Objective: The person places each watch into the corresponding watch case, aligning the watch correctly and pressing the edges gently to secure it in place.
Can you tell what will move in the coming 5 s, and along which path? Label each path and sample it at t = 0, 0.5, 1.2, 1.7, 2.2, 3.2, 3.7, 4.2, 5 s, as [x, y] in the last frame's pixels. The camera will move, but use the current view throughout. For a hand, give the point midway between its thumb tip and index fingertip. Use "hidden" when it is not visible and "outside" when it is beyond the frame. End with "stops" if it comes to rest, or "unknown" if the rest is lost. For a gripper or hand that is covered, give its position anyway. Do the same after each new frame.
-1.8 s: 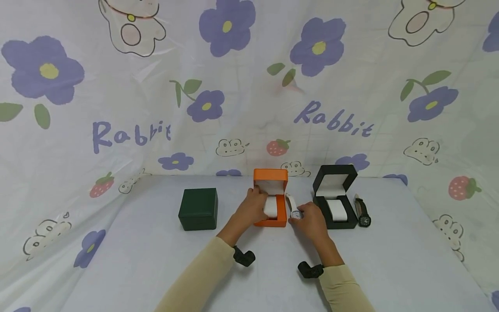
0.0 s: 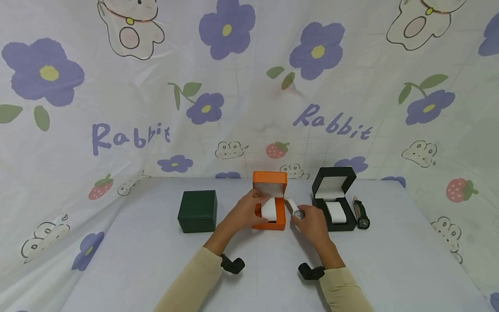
white watch: [297, 212] [299, 209] [302, 200] [299, 198] [292, 199] [281, 203] [276, 205] [275, 203] [273, 200]
right hand: [294, 208] [296, 203] [299, 194] [296, 191] [287, 192] [276, 196] [277, 198] stops

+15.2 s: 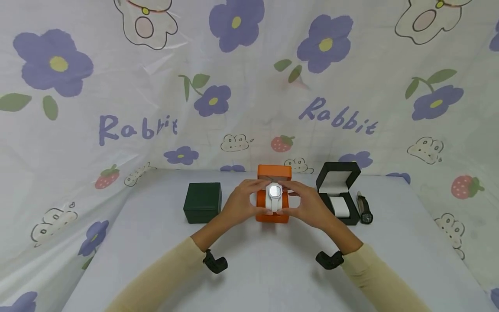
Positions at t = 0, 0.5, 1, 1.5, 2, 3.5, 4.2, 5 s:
left hand: [274, 193] [274, 192] [274, 193] [273, 194] [273, 196] [272, 196] [267, 197] [264, 197]
right hand: [279, 193] [279, 192] [278, 193] [277, 195] [276, 196] [275, 197] [281, 183] [284, 167]

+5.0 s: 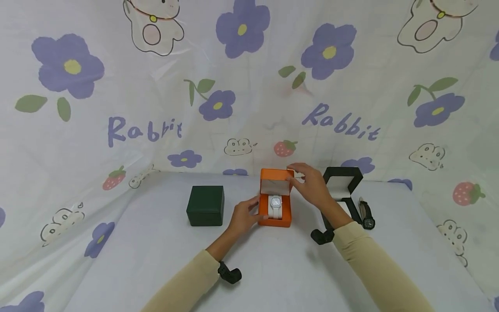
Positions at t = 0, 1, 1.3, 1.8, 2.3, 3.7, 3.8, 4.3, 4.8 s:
right hand: [287, 171] [284, 176] [284, 178] [284, 182] [284, 185] [284, 190] [284, 190] [284, 191] [284, 195]

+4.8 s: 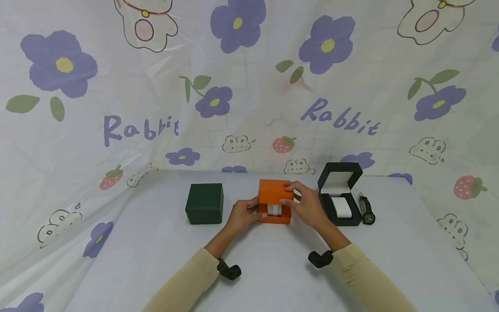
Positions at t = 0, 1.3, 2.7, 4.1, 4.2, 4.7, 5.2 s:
left hand: [266, 200] [265, 201] [267, 197] [306, 198] [309, 198] [321, 203] [326, 202]
right hand: [283, 192] [284, 202] [284, 203] [343, 194] [348, 194] [364, 195] [369, 202]

